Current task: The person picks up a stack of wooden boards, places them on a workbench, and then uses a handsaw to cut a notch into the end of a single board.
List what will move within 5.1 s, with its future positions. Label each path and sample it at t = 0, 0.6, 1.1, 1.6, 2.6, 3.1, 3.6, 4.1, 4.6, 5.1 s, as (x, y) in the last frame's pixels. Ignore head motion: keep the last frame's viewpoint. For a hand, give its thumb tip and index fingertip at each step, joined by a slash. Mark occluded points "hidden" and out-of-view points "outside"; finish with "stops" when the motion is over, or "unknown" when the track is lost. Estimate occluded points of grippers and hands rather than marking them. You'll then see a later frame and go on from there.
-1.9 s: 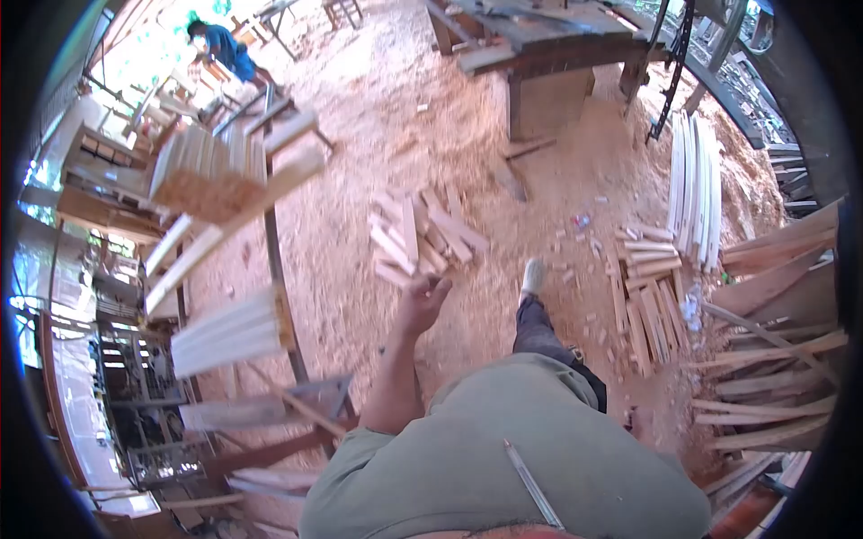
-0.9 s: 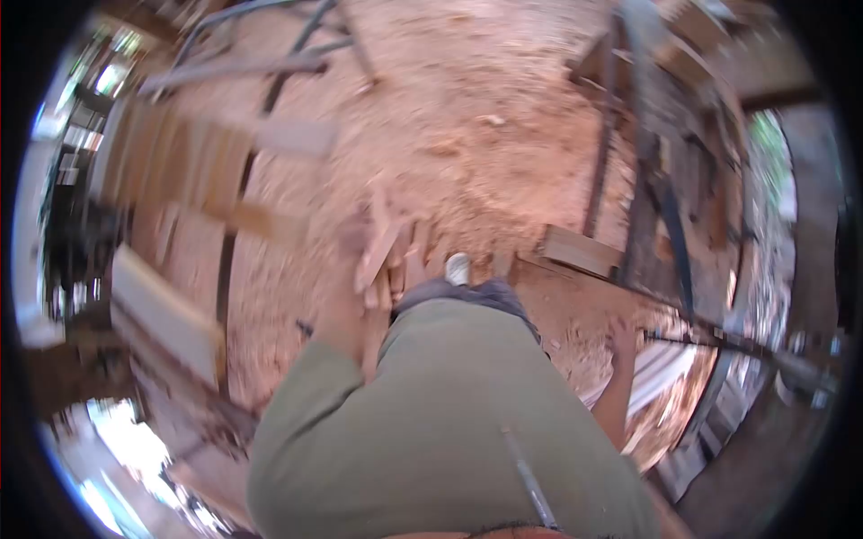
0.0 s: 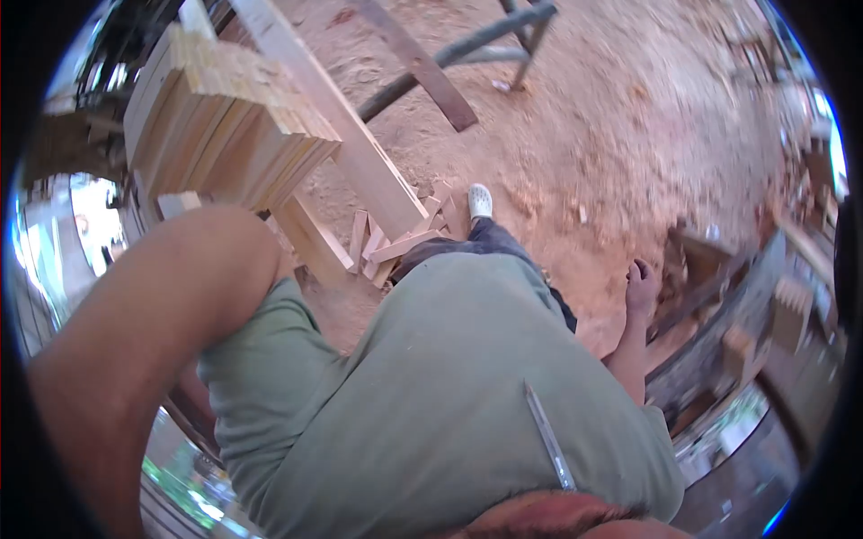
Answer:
stack of pale wooden boards: (286, 162) (286, 162) (276, 165) (315, 203) (582, 489) (597, 496) (621, 465) (630, 466) stops
handsaw with dark wooden handle: (593, 442) (593, 442) (593, 442) (593, 442) (593, 442) (593, 442) (593, 442) (593, 442) (569, 424) (535, 504)
right hand: (632, 273)/(633, 269) (445, 71)/(439, 69) (309, 114)/(332, 124) (325, 151)/(315, 147) (543, 499)/(534, 490) (564, 514)/(565, 505) (594, 492)/(594, 480) (583, 458)/(580, 453) (604, 409)/(603, 399) (552, 492)/(543, 498)

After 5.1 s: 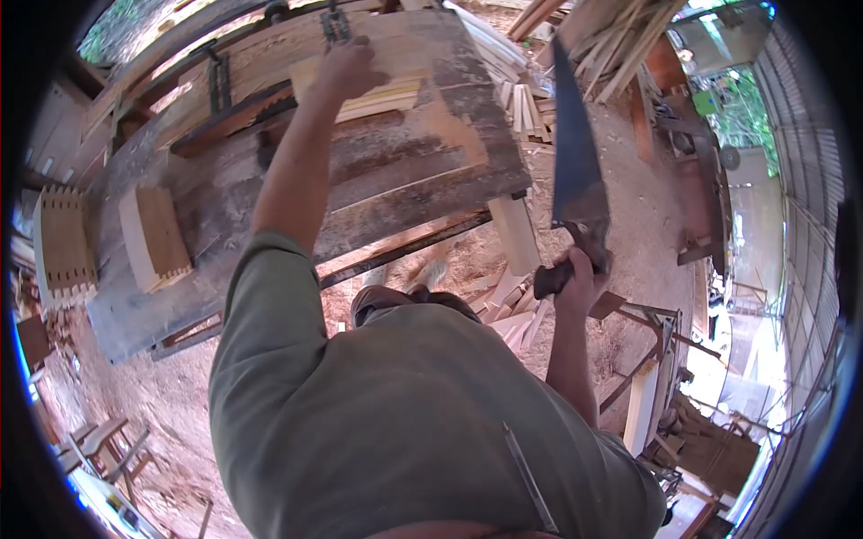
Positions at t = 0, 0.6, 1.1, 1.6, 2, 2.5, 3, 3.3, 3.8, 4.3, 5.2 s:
handsaw with dark wooden handle: (578, 182) (593, 257) (572, 269) (574, 274) (575, 301) (576, 295) (579, 281) (577, 275) (574, 264) (584, 306) (568, 260)
single pale wooden board: (353, 71) (429, 192) (430, 190) (420, 183) stops
left hand: (381, 72)/(366, 58) (447, 203)/(439, 180) (458, 185)/(444, 175) (462, 156)/(418, 144) (472, 157)/(444, 148) (468, 155)/(439, 148) (458, 155)/(417, 140) (459, 155)/(421, 146) (440, 144)/(419, 146) stops
right hand: (575, 252)/(585, 240) (568, 314)/(567, 300) (527, 297)/(536, 272) (519, 295)/(534, 268) (528, 321)/(541, 294) (525, 304)/(536, 276) (523, 293)/(532, 266) (520, 283)/(529, 255) (519, 274)/(528, 246) (537, 336)/(549, 308) (515, 263)/(525, 237)

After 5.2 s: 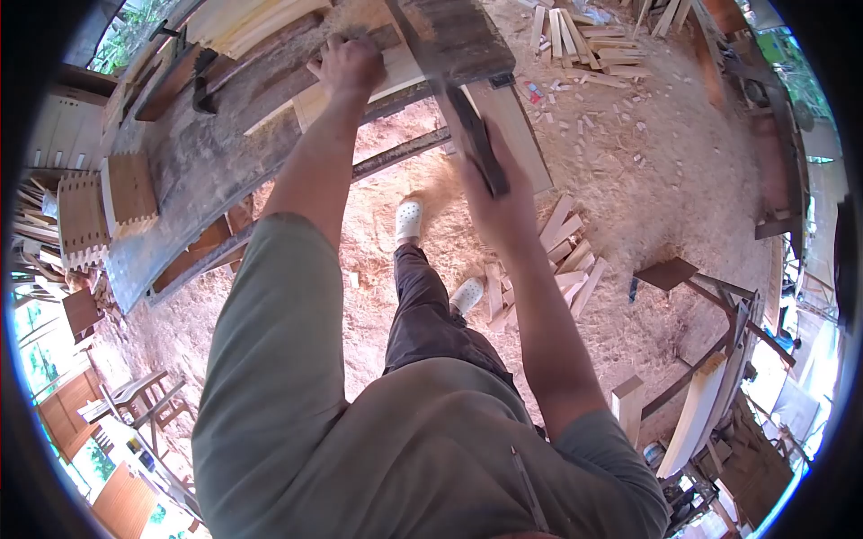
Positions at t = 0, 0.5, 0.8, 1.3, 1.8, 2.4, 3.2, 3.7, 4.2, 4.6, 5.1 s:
handsaw with dark wooden handle: (445, 88) (437, 68) (500, 227) (501, 230) (489, 197) (432, 71) (487, 203) (457, 118) (443, 90) (459, 135) (480, 184)
right hand: (466, 166)/(487, 124) (453, 142)/(472, 103) (516, 318)/(536, 275) (519, 317)/(537, 277) (510, 289)/(530, 247) (449, 146)/(472, 106) (508, 296)/(529, 255) (480, 207)/(501, 164) (465, 171)/(485, 127) (486, 221)/(501, 177) (504, 269)/(520, 225)

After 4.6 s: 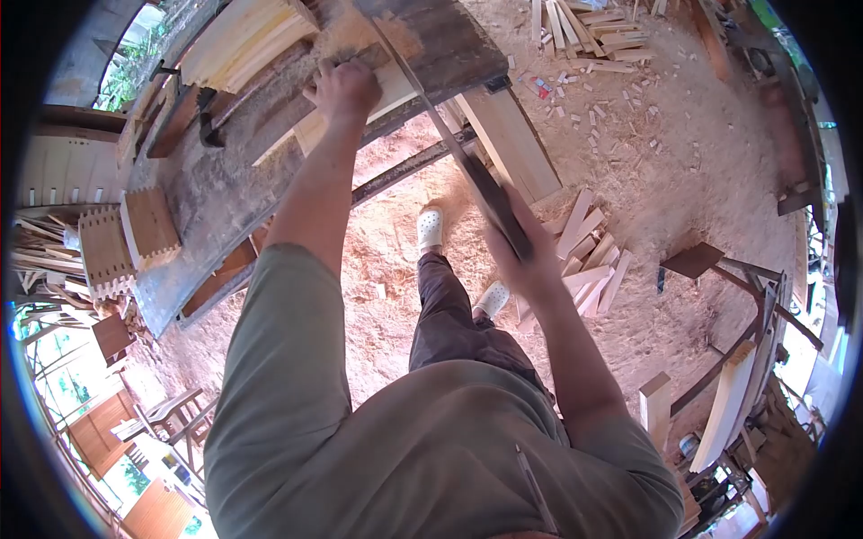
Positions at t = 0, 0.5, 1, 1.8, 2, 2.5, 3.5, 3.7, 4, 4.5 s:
handsaw with dark wooden handle: (456, 148) (481, 195) (473, 128) (476, 111) (594, 170) (602, 246) (482, 174) (483, 178) (490, 202) (481, 175)
single pale wooden board: (355, 108) (356, 105) (355, 103) (361, 115) (361, 141) (348, 100) (367, 104) stops
left hand: (355, 61)/(347, 74) (353, 60)/(342, 72) (351, 60)/(342, 71) (405, 92)/(384, 81) (407, 139)/(386, 125) (299, 107)/(309, 114) (394, 49)/(372, 65) (395, 52)/(364, 61) (397, 47)/(374, 57) (396, 49)/(371, 59)
right hand: (491, 232)/(503, 186) (513, 279)/(525, 233) (496, 214)/(517, 171) (512, 182)/(519, 152) (591, 239)/(591, 228) (595, 336)/(611, 307) (513, 274)/(533, 226) (513, 282)/(535, 230) (519, 301)/(544, 251) (510, 263)/(531, 215)

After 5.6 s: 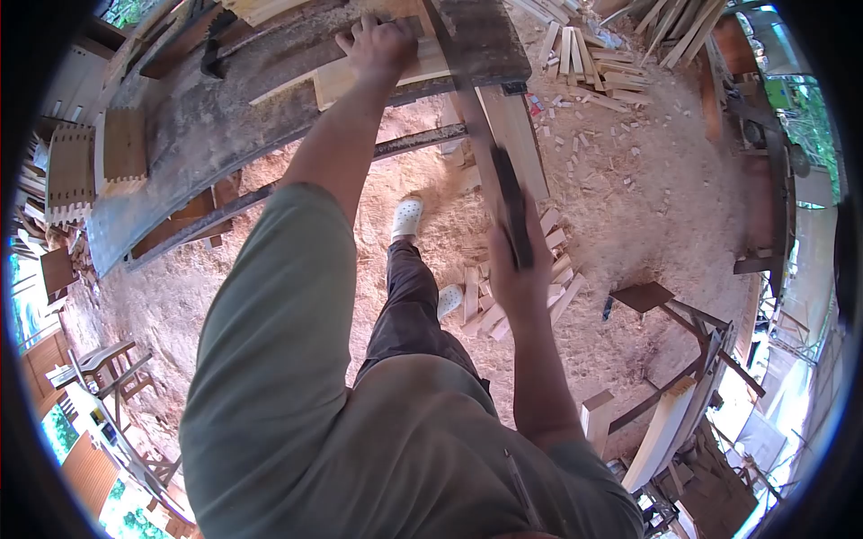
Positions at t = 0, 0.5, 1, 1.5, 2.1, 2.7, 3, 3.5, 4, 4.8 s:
handsaw with dark wooden handle: (485, 141) (478, 121) (466, 68) (503, 220) (499, 195) (495, 176) (481, 132) (463, 70) (461, 52) (492, 193)
left hand: (399, 19)/(383, 28) (398, 19)/(386, 27) (410, 24)/(401, 28) (403, 27)/(389, 34) (403, 27)/(388, 35) (403, 30)/(389, 38) (403, 30)/(390, 37) (402, 29)/(389, 38) (402, 30)/(388, 35) (397, 30)/(380, 38)
right hand: (495, 233)/(523, 193) (489, 202)/(515, 165) (475, 132)/(498, 97) (514, 317)/(538, 280) (510, 291)/(535, 252) (505, 264)/(533, 225) (489, 215)/(514, 179) (475, 145)/(497, 110) (468, 117)/(491, 81) (501, 287)/(522, 249)

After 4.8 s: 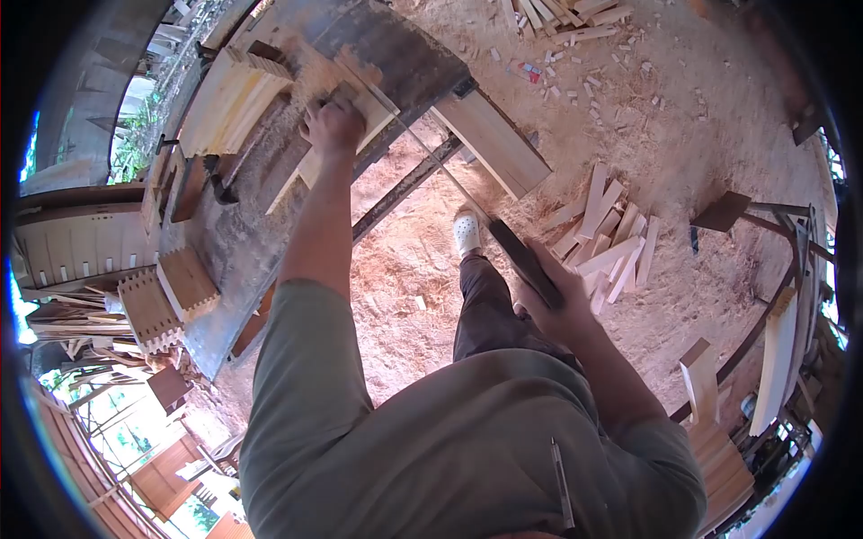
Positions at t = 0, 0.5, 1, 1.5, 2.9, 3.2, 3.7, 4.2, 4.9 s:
handsaw with dark wooden handle: (475, 205) (443, 114) (580, 226) (571, 213) (413, 112) (421, 117) (414, 126) (477, 193) (489, 191)
single pale wooden board: (345, 137) (345, 136) (321, 164) (320, 170) (166, 288) stops
single pale wooden board: hidden hidden hidden hidden hidden hidden hidden (305, 129) (351, 136)
left hand: (339, 98)/(334, 108) (340, 94)/(337, 103) (337, 114)/(320, 100) (265, 178)/(283, 191) (177, 291)/(177, 310) (186, 289)/(184, 302) (161, 197)/(165, 200) (322, 147)/(296, 118) (365, 146)/(344, 122)
right hand: (521, 288)/(526, 244) (480, 176)/(490, 141) (591, 312)/(610, 278) (600, 306)/(610, 269) (472, 204)/(476, 205) (474, 202)/(477, 202) (453, 210)/(459, 203) (513, 318)/(522, 294) (531, 281)/(544, 233)

